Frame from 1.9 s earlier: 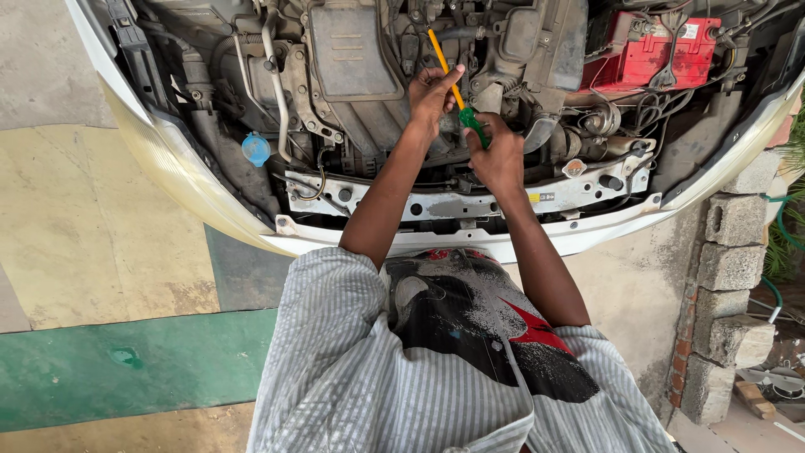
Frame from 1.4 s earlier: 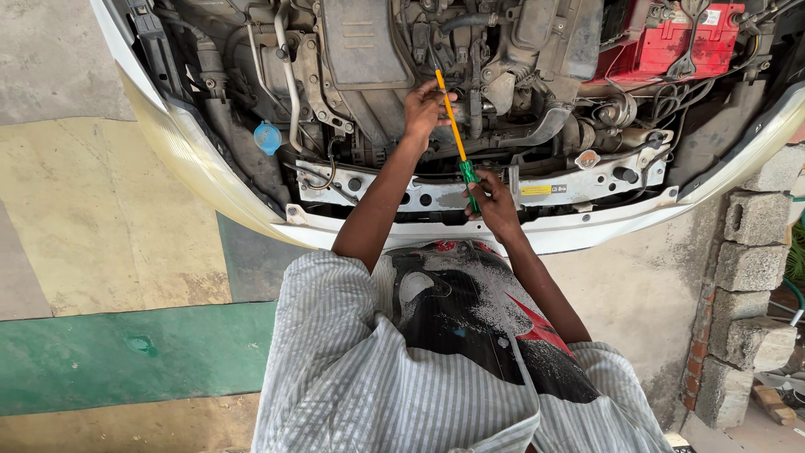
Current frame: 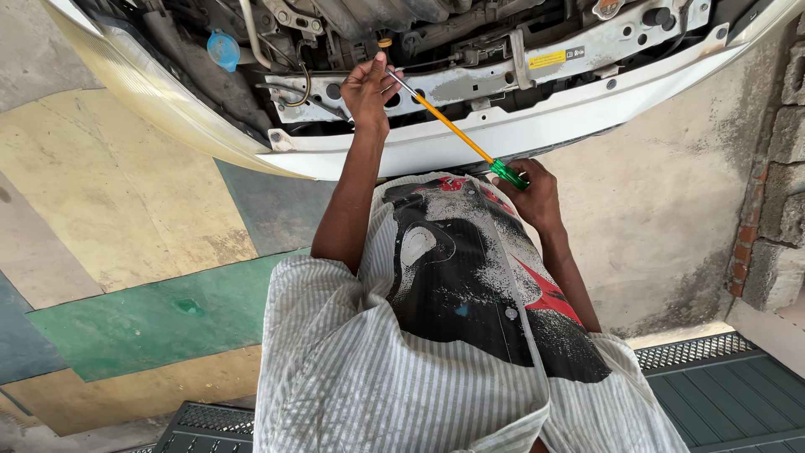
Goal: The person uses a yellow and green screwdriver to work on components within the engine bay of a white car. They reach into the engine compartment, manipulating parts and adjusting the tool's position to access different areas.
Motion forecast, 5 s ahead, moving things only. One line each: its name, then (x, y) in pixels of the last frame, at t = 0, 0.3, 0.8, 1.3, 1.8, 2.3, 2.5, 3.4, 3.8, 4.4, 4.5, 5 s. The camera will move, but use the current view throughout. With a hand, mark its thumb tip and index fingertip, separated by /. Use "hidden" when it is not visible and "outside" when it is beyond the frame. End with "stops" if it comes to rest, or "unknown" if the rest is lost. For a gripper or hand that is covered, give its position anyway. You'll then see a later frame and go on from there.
yellow and green screwdriver: (458, 132) (461, 138) (467, 138) (462, 137) (368, 96) (455, 148) (472, 148) (470, 141) (477, 159) (501, 165) (517, 163) (612, 148)
left hand: (379, 57)/(385, 65) (383, 65)/(385, 76) (401, 91)/(406, 87) (409, 83)/(431, 84) (262, 66)/(290, 56) (493, 148)/(496, 135) (506, 153)/(511, 138) (528, 161)/(532, 140) (531, 183)/(538, 163) (529, 184)/(545, 170) (523, 175)/(531, 163) (521, 143)/(526, 130)
right hand: (495, 182)/(509, 173) (497, 186)/(509, 180) (512, 178)/(518, 169) (503, 173)/(488, 190) (517, 205)/(510, 216) (590, 150)/(608, 123) (572, 151)/(590, 117) (581, 163)/(595, 137) (567, 183)/(574, 162) (572, 200)/(583, 171) (583, 195)/(595, 169) (679, 166)/(699, 144)

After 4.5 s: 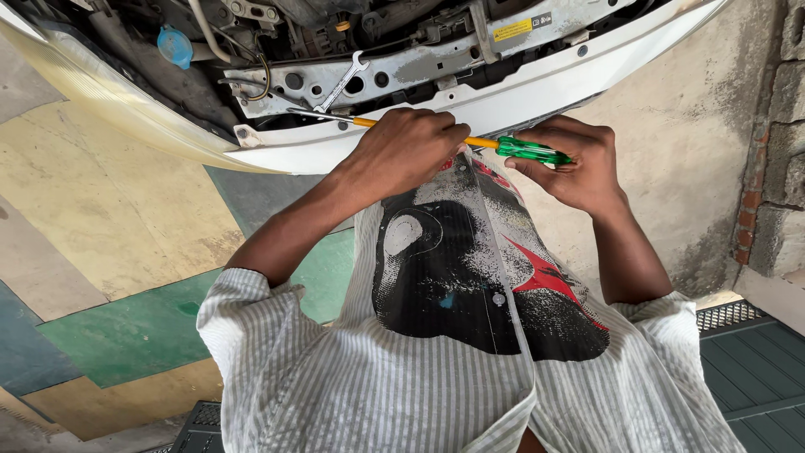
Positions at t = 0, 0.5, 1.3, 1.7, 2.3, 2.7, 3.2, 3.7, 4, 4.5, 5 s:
yellow and green screwdriver: (440, 136) (539, 111) outside outside outside outside outside outside outside outside outside
left hand: (447, 149)/(454, 135) (453, 115)/(455, 101) outside outside outside outside outside outside outside outside outside
right hand: (511, 163)/(519, 134) (604, 123)/(621, 98) outside outside outside outside outside outside outside outside outside

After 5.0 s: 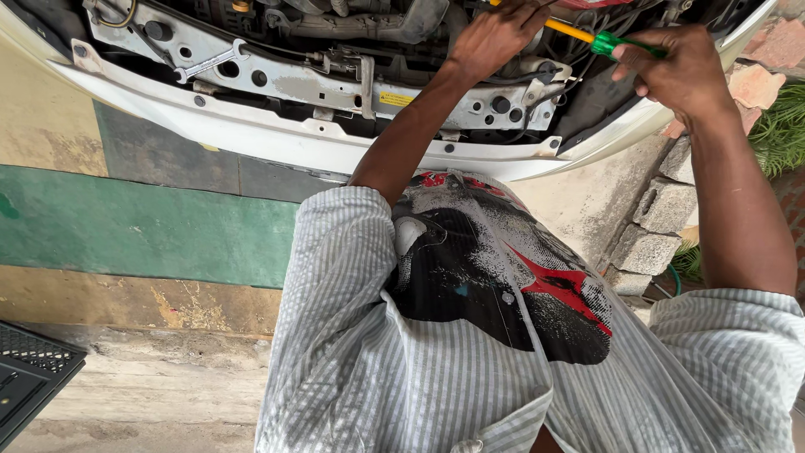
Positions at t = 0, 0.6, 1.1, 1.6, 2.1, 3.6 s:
yellow and green screwdriver: (569, 30) (568, 39) (569, 38) (572, 38) (555, 35) (425, 47)
left hand: (516, 25)/(543, 5) (517, 24)/(535, 11) (519, 22)/(539, 7) (514, 18)/(541, 2) (501, 21)/(522, 4) (452, 26)/(461, 4)
right hand: (620, 52)/(622, 43) (610, 66)/(610, 56) (626, 64)/(616, 59) (621, 62)/(623, 50) (593, 83)/(603, 60) (393, 100)/(385, 71)

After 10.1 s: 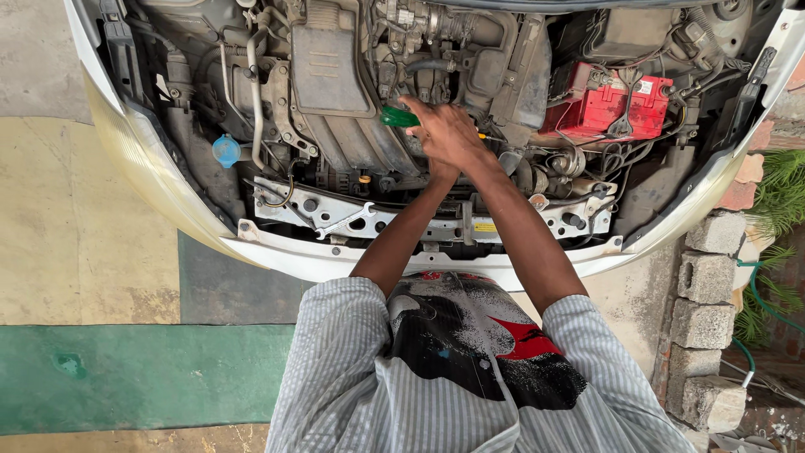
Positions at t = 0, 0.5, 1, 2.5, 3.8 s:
yellow and green screwdriver: (413, 120) (464, 158) (516, 195) (558, 244) (486, 252)
left hand: (464, 128)/(450, 111) (471, 152)/(470, 141) (512, 188)/(510, 166) (506, 210)/(513, 211) (402, 217)/(407, 215)
right hand: (420, 132)/(403, 95) (466, 208)/(444, 190) (541, 255)/(537, 236) (577, 279)/(584, 271) (518, 276)/(519, 267)

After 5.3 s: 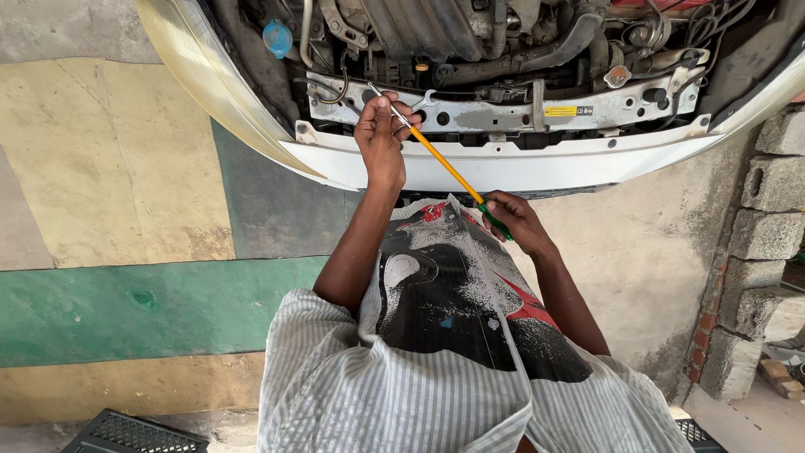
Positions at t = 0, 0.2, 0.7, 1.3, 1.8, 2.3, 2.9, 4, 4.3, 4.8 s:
yellow and green screwdriver: (443, 161) (417, 163) (338, 169) (370, 150) (424, 136) (422, 107) (400, 96) (413, 126) (421, 156) (424, 150)
left hand: (383, 99)/(398, 98) (342, 108)/(356, 106) (237, 126)/(250, 117) (323, 65)/(313, 43) (381, 59)/(372, 42) (372, 29)/(361, 17) (399, 24)/(402, 17) (372, 61)/(370, 51) (402, 107)/(399, 95) (413, 105)/(417, 109)
right hand: (488, 201)/(478, 208) (470, 200)/(459, 206) (405, 190)/(406, 211) (406, 204)/(397, 218) (447, 199)/(456, 170) (459, 163)/(459, 144) (406, 168)/(406, 155) (439, 174)/(447, 160) (428, 207)/(443, 190) (430, 197)/(441, 183)

